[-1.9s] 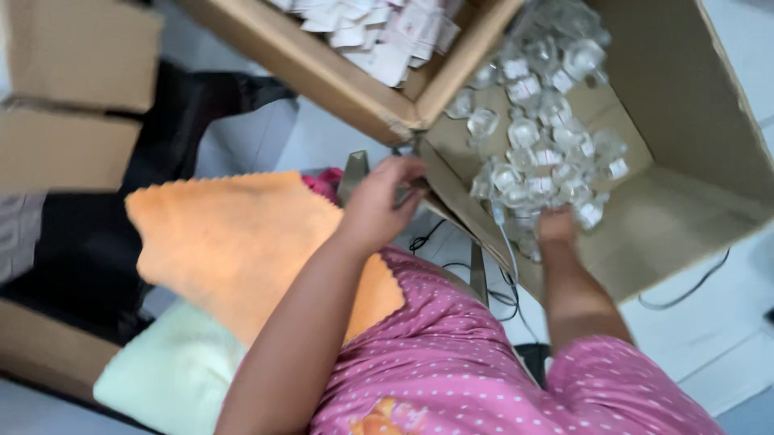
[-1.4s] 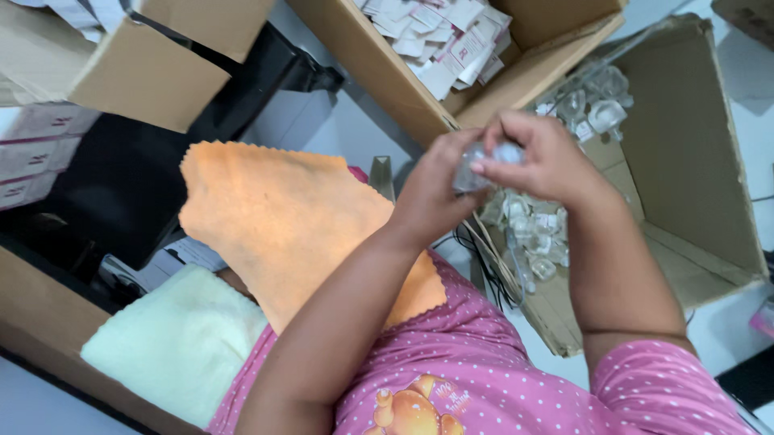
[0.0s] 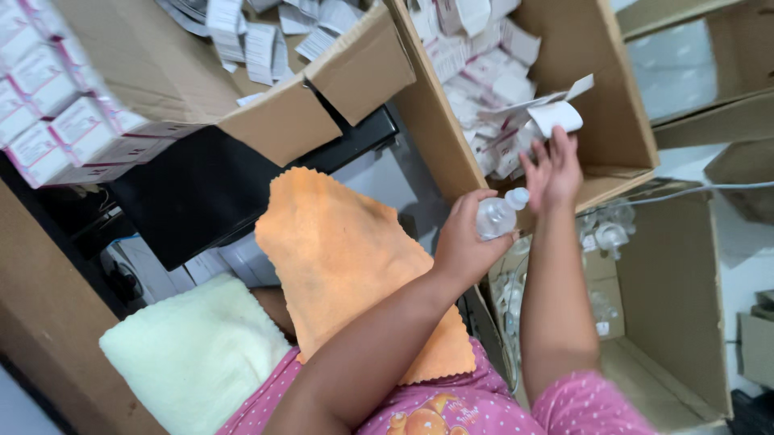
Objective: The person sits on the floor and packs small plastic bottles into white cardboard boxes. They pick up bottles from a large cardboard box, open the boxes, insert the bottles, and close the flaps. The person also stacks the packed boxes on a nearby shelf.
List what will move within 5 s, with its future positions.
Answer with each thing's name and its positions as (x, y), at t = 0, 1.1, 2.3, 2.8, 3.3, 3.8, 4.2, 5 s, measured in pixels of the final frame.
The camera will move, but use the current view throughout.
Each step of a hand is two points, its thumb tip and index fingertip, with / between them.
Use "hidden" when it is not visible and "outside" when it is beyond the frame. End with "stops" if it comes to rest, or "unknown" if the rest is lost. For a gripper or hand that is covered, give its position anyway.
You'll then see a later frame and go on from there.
small clear plastic bottle: (498, 215) (245, 196) (227, 220) stops
white and pink folding carton: (547, 121) (377, 258) (349, 366) (346, 375) (339, 370) (410, 312) (352, 290) (271, 242)
left hand: (516, 234)/(492, 192) (271, 181)/(224, 186) (406, 340)/(362, 318) (411, 334)/(328, 302) (406, 331)/(325, 307) (398, 349)/(379, 282) (364, 298)/(321, 253) (267, 256)/(273, 223)
right hand: (567, 140)/(560, 125) (573, 243)/(492, 197) (388, 305)/(393, 299) (382, 336)/(413, 321) (376, 340)/(380, 329) (436, 204)/(441, 216) (412, 241)/(407, 204) (364, 138)/(372, 117)

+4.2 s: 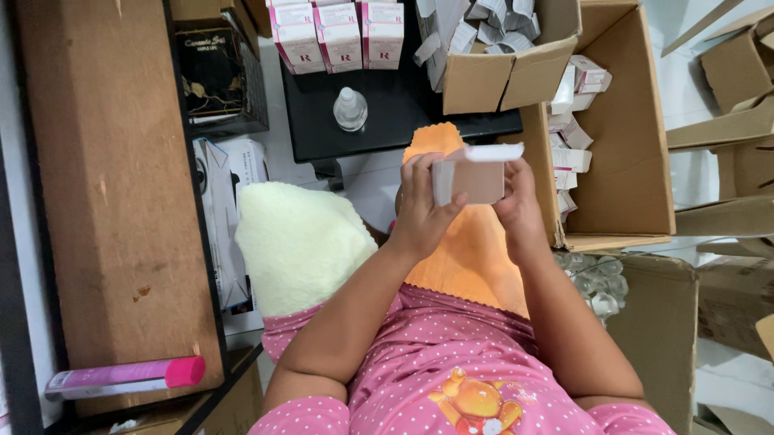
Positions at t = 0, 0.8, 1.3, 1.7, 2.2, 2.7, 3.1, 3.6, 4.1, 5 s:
small clear plastic bottle: (350, 110) (350, 110) (350, 110) (350, 110) (346, 116) (392, 152) (428, 171) (432, 160) (436, 124) (390, 79)
white and pink folding carton: (472, 180) (382, 140) (409, 129) (397, 83) (386, 85) stops
folded paper leaflet: hidden hidden hidden (504, 23) (505, 86) (451, 114) (415, 135) (416, 140) (434, 129) (390, 84)
left hand: (466, 198)/(439, 154) (356, 160)/(363, 139) (398, 153)/(383, 133) (390, 112)/(369, 99) (369, 127)/(327, 108) (397, 178)/(380, 124) (422, 196)/(420, 137) (433, 191)/(398, 105) (439, 150)/(415, 116) (402, 141)/(365, 92)
right hand: (515, 167)/(503, 148) (498, 82)/(507, 70) (485, 55)/(487, 40) (495, 24)/(512, 14) (487, 97)/(511, 70) (455, 129)/(465, 110) (459, 149)/(450, 129) (467, 149)/(445, 138) (441, 144)/(459, 113) (386, 99)/(408, 61)

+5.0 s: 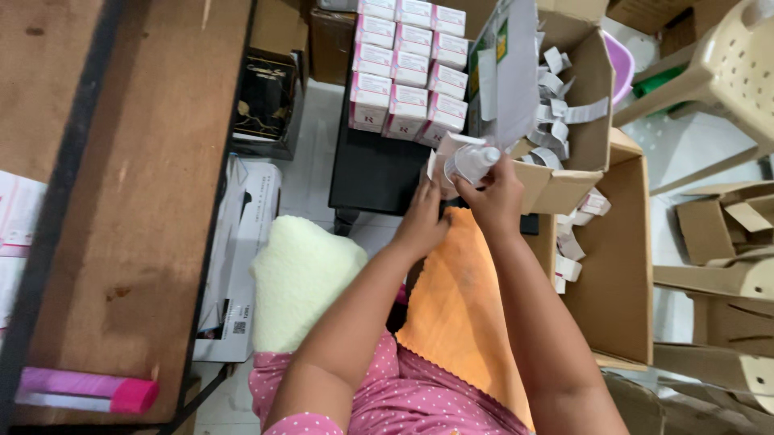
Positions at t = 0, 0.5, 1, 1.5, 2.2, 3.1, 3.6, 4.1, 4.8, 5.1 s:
small clear plastic bottle: (472, 164) (453, 168) (458, 156) (456, 156) (456, 155) (431, 168) (425, 171) hidden hidden hidden
white and pink folding carton: (452, 167) (442, 164) (447, 167) (446, 166) (450, 165) (432, 167) (428, 171) (435, 162) (423, 166) (437, 181)
folded paper leaflet: (462, 166) (444, 170) (451, 159) hidden hidden hidden hidden hidden hidden hidden
left hand: (451, 213)/(434, 162) (443, 214)/(422, 164) (444, 216)/(425, 166) (448, 215)/(432, 165) (443, 213)/(426, 162) (412, 203)/(420, 173) (419, 198)/(404, 161) (417, 203)/(426, 175) (413, 193)/(417, 168) (428, 200)/(433, 180)
right hand: (455, 176)/(484, 152) (440, 181)/(465, 151) (449, 170)/(474, 148) (440, 173)/(472, 149) (435, 179)/(471, 142) (424, 180)/(445, 152) (435, 195)/(441, 170) (444, 178)/(471, 134) (424, 196)/(430, 184) (436, 202)/(439, 178)

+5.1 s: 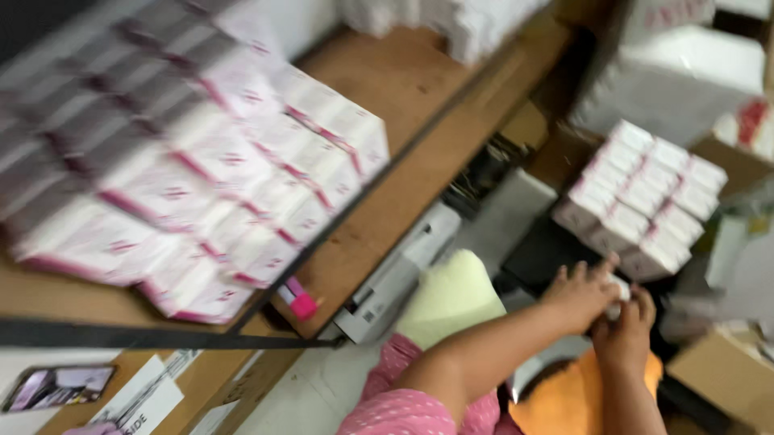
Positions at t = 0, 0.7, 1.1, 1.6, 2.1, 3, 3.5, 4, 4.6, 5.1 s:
white and pink folding carton: (614, 296) (332, 90) (253, 81) hidden hidden hidden hidden hidden hidden (234, 147)
white and pink Rx medicine box: (654, 257) (654, 257) (654, 257) (654, 257) (656, 257) (377, 58) (264, 69) (246, 77) stops
white and pink Rx medicine box: (582, 208) (582, 208) (582, 208) (582, 208) (582, 208) (582, 208) (582, 208) (582, 208) (561, 221) (559, 213)
left hand: (596, 308)/(609, 294) (346, 133)/(351, 59) (261, 109)/(256, 44) (266, 141)/(257, 87) (262, 154)/(252, 99) (377, 93)/(346, 7) (245, 77)/(244, 24) unknown
right hand: (604, 314)/(620, 293) (563, 303)/(565, 303) (558, 294)/(562, 288) (587, 330)/(597, 317) (622, 287)/(666, 264) (493, 286)/(514, 255) (493, 306)/(498, 290) (519, 311)/(520, 306) (529, 314)/(528, 312) (526, 315)/(526, 313)

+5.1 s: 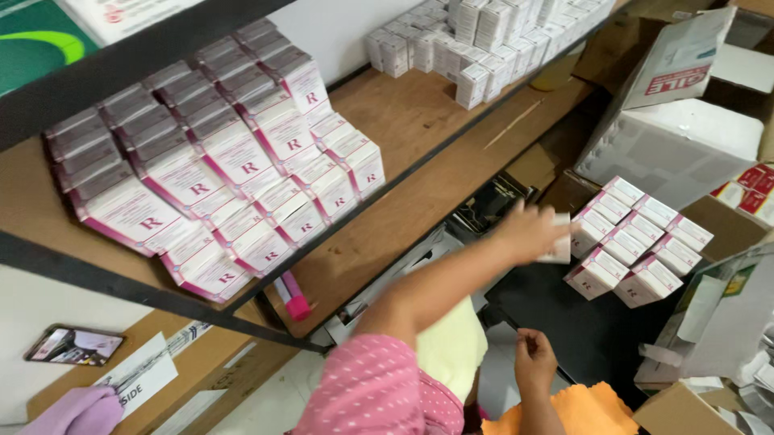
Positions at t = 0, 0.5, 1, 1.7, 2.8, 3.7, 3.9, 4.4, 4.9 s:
white and pink Rx medicine box: (554, 238) (352, 88) (343, 94) (332, 103) stops
white and pink Rx medicine box: (596, 273) (596, 273) (596, 273) (590, 261) (572, 277) (419, 113) (387, 123) (359, 89) (359, 89)
left hand: (560, 251)/(579, 225) (365, 80)/(375, 50) (362, 95)/(370, 59) (586, 281)/(607, 254) (526, 285)/(542, 251) (435, 233)/(398, 194) (420, 243)/(387, 211) (444, 266)/(423, 229) (447, 262)/(425, 225)
right hand: (519, 336)/(519, 334) (518, 336)/(517, 333) (528, 336)/(528, 334) (559, 331)/(567, 331) (543, 300)/(578, 275) (417, 155)/(432, 107) (390, 151)/(378, 104) (592, 251)/(612, 215) (628, 305)/(651, 296)

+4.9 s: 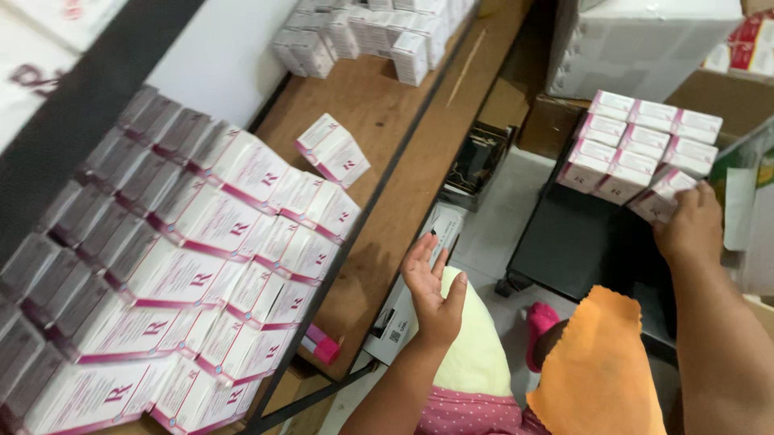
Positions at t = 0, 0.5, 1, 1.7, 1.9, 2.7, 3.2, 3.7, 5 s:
white and pink Rx medicine box: (664, 196) (555, 197) (350, 153) (311, 150) stops
white and pink Rx medicine box: (625, 176) (625, 176) (625, 176) (625, 176) (624, 164) (623, 164) (370, 151) (339, 159) (339, 159)
white and pink Rx medicine box: (585, 166) (585, 166) (585, 166) (585, 166) (585, 166) (585, 166) (585, 166) (585, 166) (388, 163)
left hand: (462, 276)/(421, 244) (443, 278)/(407, 252) (436, 288)/(407, 263) (431, 291)/(414, 269) (448, 291)/(433, 268) (464, 283)/(452, 265) (453, 287)/(438, 271) (450, 286)/(438, 270) (464, 290)/(452, 276)
right hand: (661, 222)/(682, 204) (589, 215)/(568, 169) (379, 159)/(339, 116) (473, 158)/(465, 118) (589, 172)/(617, 118) (599, 180)/(649, 137) (394, 169)/(363, 115) (444, 195)/(434, 146) (426, 179)/(391, 131)

